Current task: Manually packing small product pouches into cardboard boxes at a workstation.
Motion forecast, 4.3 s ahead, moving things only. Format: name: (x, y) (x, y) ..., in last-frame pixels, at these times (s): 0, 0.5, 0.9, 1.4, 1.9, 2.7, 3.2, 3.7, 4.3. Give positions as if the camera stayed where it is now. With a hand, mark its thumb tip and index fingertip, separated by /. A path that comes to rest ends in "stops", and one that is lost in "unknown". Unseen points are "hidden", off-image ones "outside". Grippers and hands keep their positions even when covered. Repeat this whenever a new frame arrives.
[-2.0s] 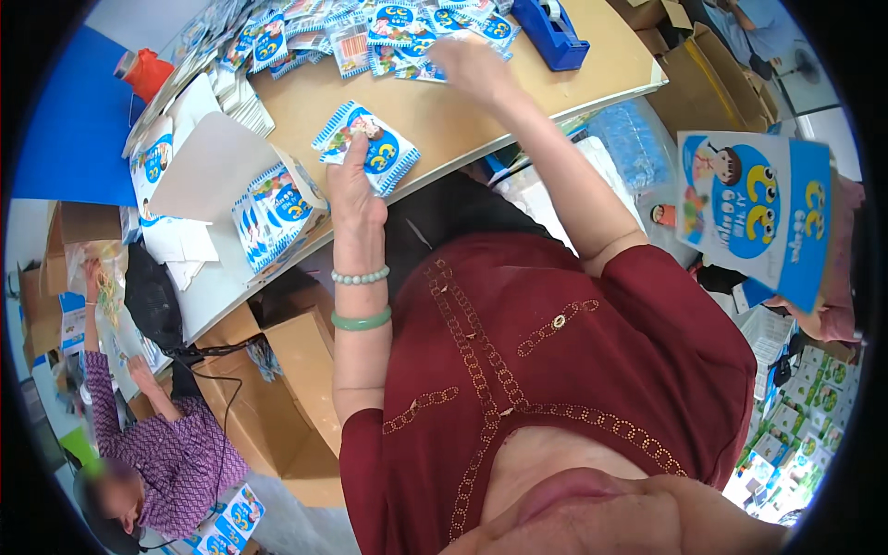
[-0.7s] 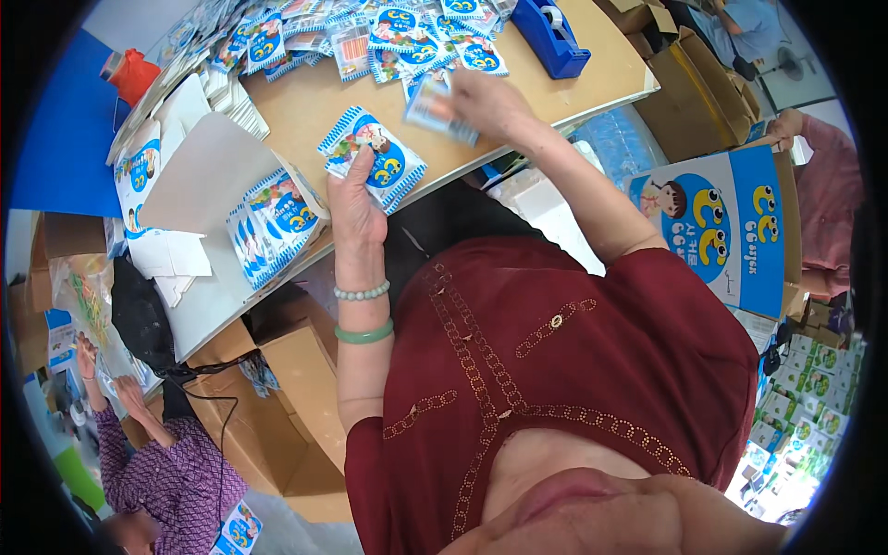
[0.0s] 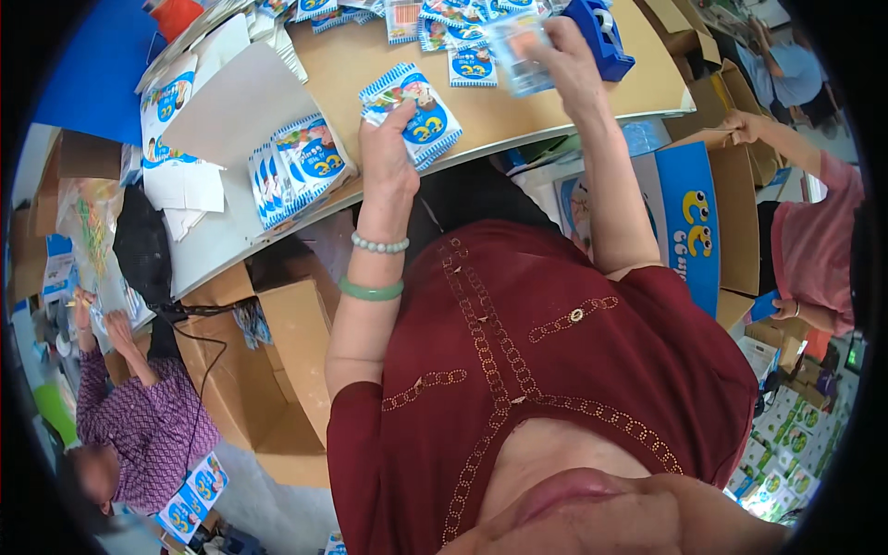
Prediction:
stack of blue snack pouches: (411, 115) (399, 125) (397, 128) (401, 121) (400, 123) stops
blue snack pouch: (472, 65) (472, 65) (472, 65) (472, 65) (472, 65) (472, 65) (472, 65) (431, 70) (444, 87)
blue snack pouch: (519, 54) (383, 97) (395, 119) (397, 114) (398, 117) hidden hidden hidden hidden
blue snack pouch: hidden hidden hidden outside (505, 41) (389, 109) (393, 122) stops
blue snack pouch: hidden hidden hidden hidden hidden (507, 45) (521, 51) (485, 107) (489, 111)
left hand: (410, 100)/(407, 87) (407, 94)/(400, 82) (383, 101)/(384, 97) (385, 98)/(393, 93) (387, 99)/(393, 92) (387, 93)/(393, 84) (382, 113)/(384, 100) stops
right hand: (512, 47)/(520, 30) (406, 101)/(408, 83) (454, 96)/(460, 80) (459, 6)/outside (500, 42)/(500, 38) (405, 119)/(407, 95) (524, 57)/(534, 51) (458, 71)/(447, 62) (475, 41)/(485, 18)

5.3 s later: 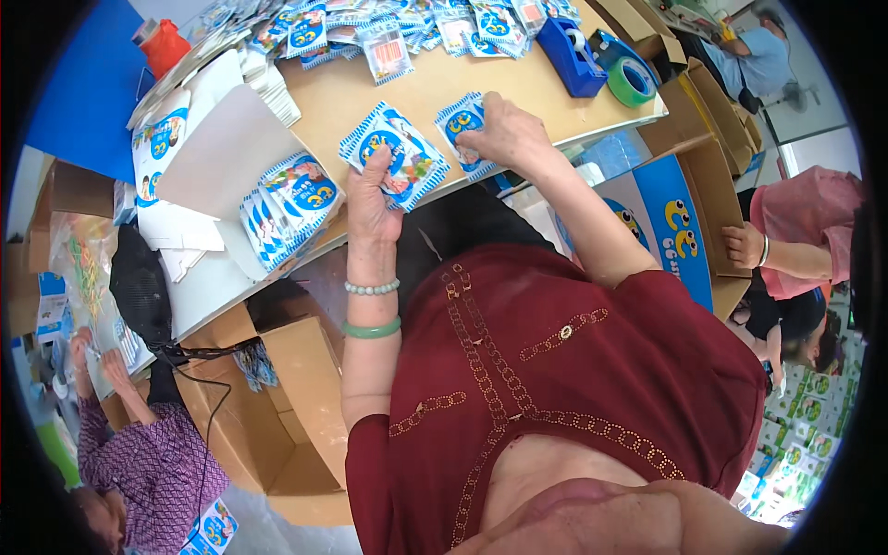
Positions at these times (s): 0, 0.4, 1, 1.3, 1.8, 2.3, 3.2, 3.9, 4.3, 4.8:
stack of blue snack pouches: (394, 155) (395, 157) (405, 146) (369, 150) (259, 200) hidden hidden hidden hidden hidden
small white and blue product box: (279, 203) (279, 203) (279, 203) (279, 203) (267, 213) (276, 198) (275, 206) (263, 222) (259, 226) (244, 207)
blue snack pouch: (394, 155) (395, 157) (405, 146) (369, 150) hidden hidden hidden hidden hidden hidden
small bunch of blue snack pouches: (469, 135) (403, 58) (478, 100) (439, 123) (269, 189) hidden hidden hidden hidden hidden
left hand: (384, 147)/(385, 134) (390, 148)/(391, 134) (407, 129)/(400, 121) (387, 138)/(375, 129) (236, 205)/(211, 214) (258, 171)/(230, 189) (263, 202)/(227, 193) (257, 242)/(244, 230) (233, 254)/(221, 246) (216, 253)/(215, 260)
right hand: (464, 139)/(491, 107) (395, 54)/(398, 47) (492, 109)/(494, 74) (447, 113)/(419, 83) (262, 195)/(282, 145) (289, 182)/(283, 153) (313, 204)/(300, 181) (300, 206)/(270, 194) (289, 212)/(263, 204) (267, 276)/(261, 248)

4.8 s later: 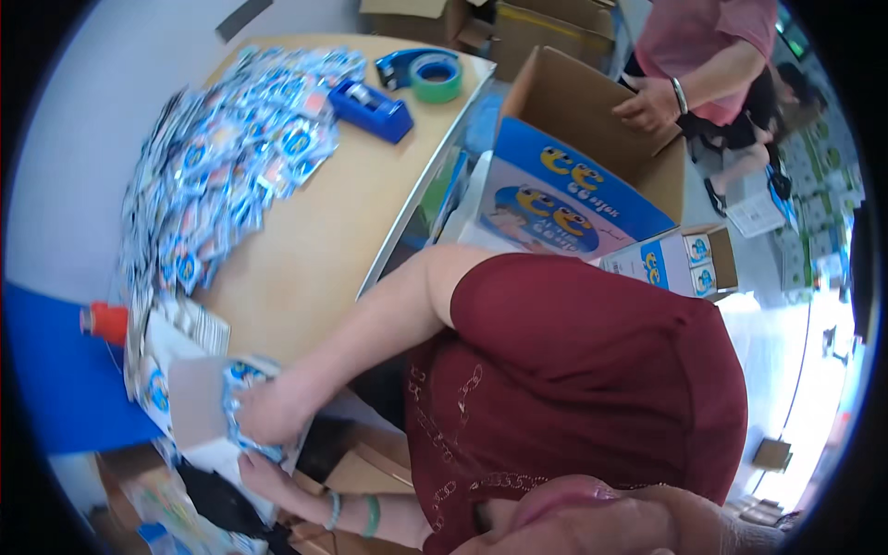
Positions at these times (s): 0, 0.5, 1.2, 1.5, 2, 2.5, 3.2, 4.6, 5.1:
small white and blue product box: (243, 409) (239, 409) (251, 389) (245, 400) (250, 383) (252, 375) (253, 400) stops
left hand: (248, 449)/(253, 453) (233, 433)/(234, 426) (238, 381)/(229, 379) (250, 424)/(237, 427) (260, 410)/(248, 414) (260, 404)/(236, 400) (263, 395)/(231, 380) (270, 378)/(254, 373) (269, 386)/(253, 380)
right hand: (289, 447)/(272, 430) (279, 352)/(267, 345) (314, 288)/(309, 287) (318, 295)/(319, 291) (320, 291)/(325, 285) (324, 283)/(325, 279) (324, 290)/(324, 286) (280, 314)/(268, 308) (245, 374)/(230, 356)

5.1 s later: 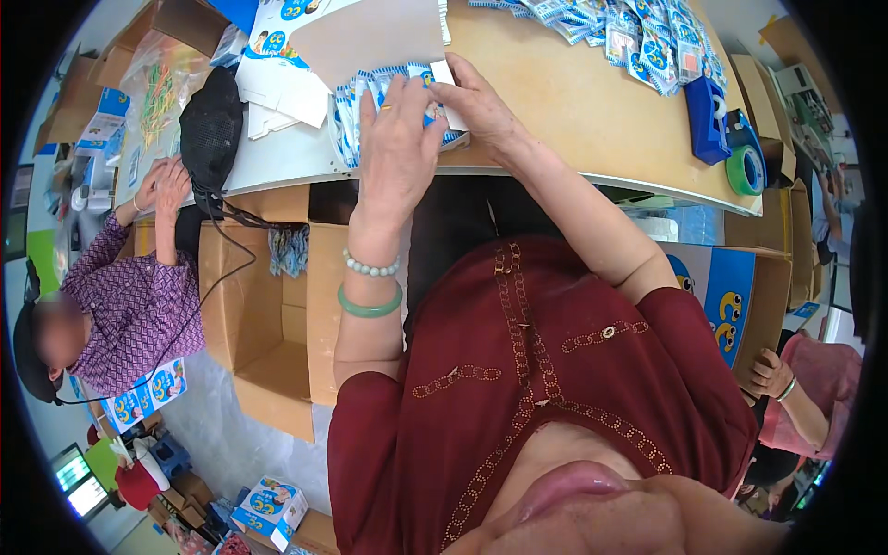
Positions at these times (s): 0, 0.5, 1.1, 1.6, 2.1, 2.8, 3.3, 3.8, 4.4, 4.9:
small white and blue product box: (397, 111) (404, 109) (472, 115) (474, 116) (469, 115) (448, 122) (438, 119) (420, 129) (469, 131) (468, 126)
left hand: (435, 116)/(428, 95) (385, 117)/(372, 93) (436, 88)/(417, 69) (449, 86)/(400, 60) (435, 94)/(413, 63) (396, 93)/(406, 82) (396, 80)/(401, 63) (378, 101)/(393, 82) (436, 141)/(440, 101) (450, 159)/(452, 112)
right hand: (429, 82)/(424, 58) (426, 84)/(431, 65) (495, 87)/(493, 65) (489, 86)/(482, 56) (489, 86)/(478, 60) (475, 103)/(466, 77) (461, 84)/(454, 66) (462, 89)/(447, 79) (518, 120)/(500, 91) (521, 149)/(503, 115)

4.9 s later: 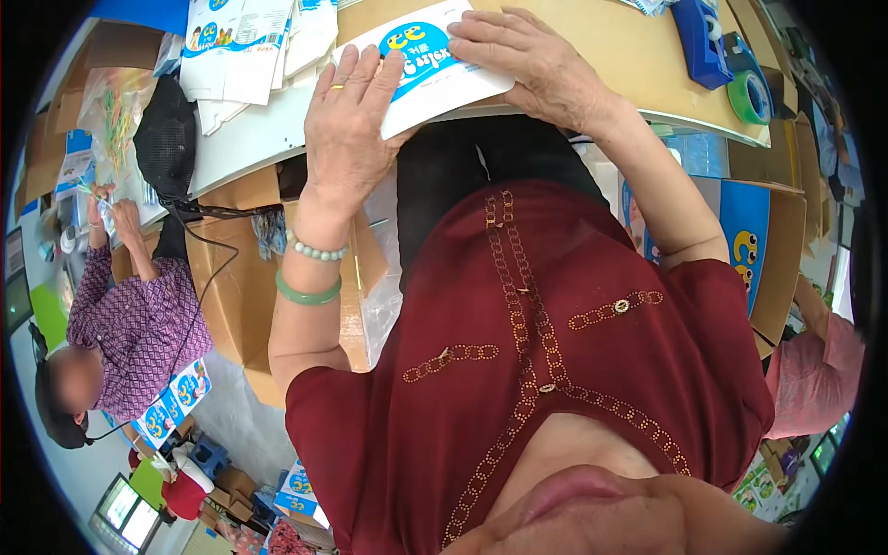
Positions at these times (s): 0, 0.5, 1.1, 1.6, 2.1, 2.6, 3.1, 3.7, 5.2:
small white and blue product box: (419, 67) (397, 55) (399, 45) (396, 45) (397, 51) (411, 49) (407, 55) (405, 58) (419, 39)
left hand: (407, 106)/(398, 54) (363, 93)/(357, 54) (417, 91)/(394, 40) (393, 79)/(392, 47) (387, 82)/(387, 49) (425, 103)/(394, 47) (408, 98)/(401, 54) (401, 100)/(400, 58) (446, 61)/(412, 14)
right hand: (486, 81)/(458, 47) (415, 85)/(404, 56) (403, 84)/(397, 54) (414, 89)/(408, 55) (426, 82)/(433, 65) (449, 97)/(420, 41) (446, 82)/(414, 43) (448, 79)/(422, 52) (611, 79)/(617, 50)

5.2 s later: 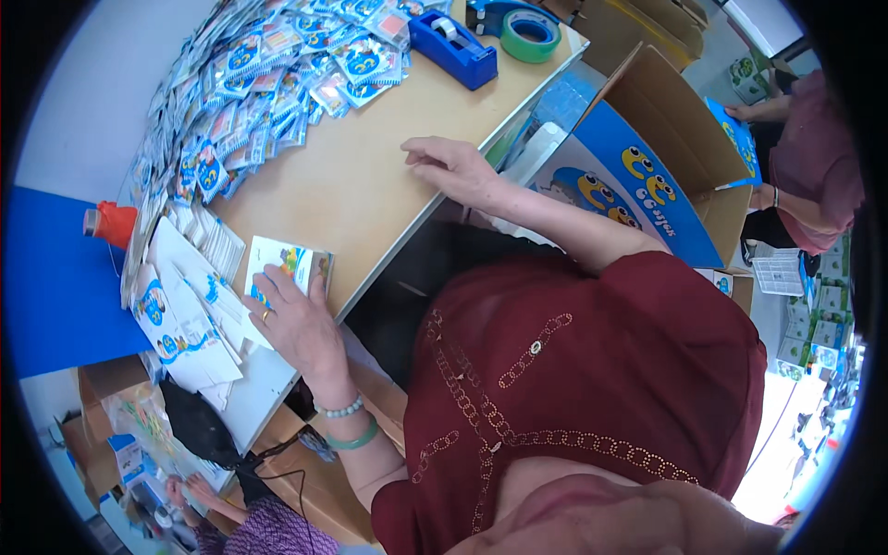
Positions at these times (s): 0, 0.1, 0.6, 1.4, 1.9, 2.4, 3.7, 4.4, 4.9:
blue desktop tape dispenser: (452, 49) (452, 49) (452, 49) (452, 49) (452, 49) (449, 52) (432, 92) stops
left hand: (313, 280)/(267, 270) (313, 279)/(273, 266) (303, 277)/(267, 266) (304, 281)/(293, 262) (320, 272)/(289, 254) (310, 279)/(275, 268) (315, 275)/(277, 263) (309, 277)/(271, 264) (310, 285)/(278, 274)
right hand: (419, 173)/(403, 145) (422, 147)/(412, 115) (395, 166)/(387, 153) (392, 171)/(398, 165) (402, 170)/(402, 163) (475, 48)/(480, 45) (477, 67)/(473, 52) (488, 67)/(483, 71) (508, 75)/(514, 83)

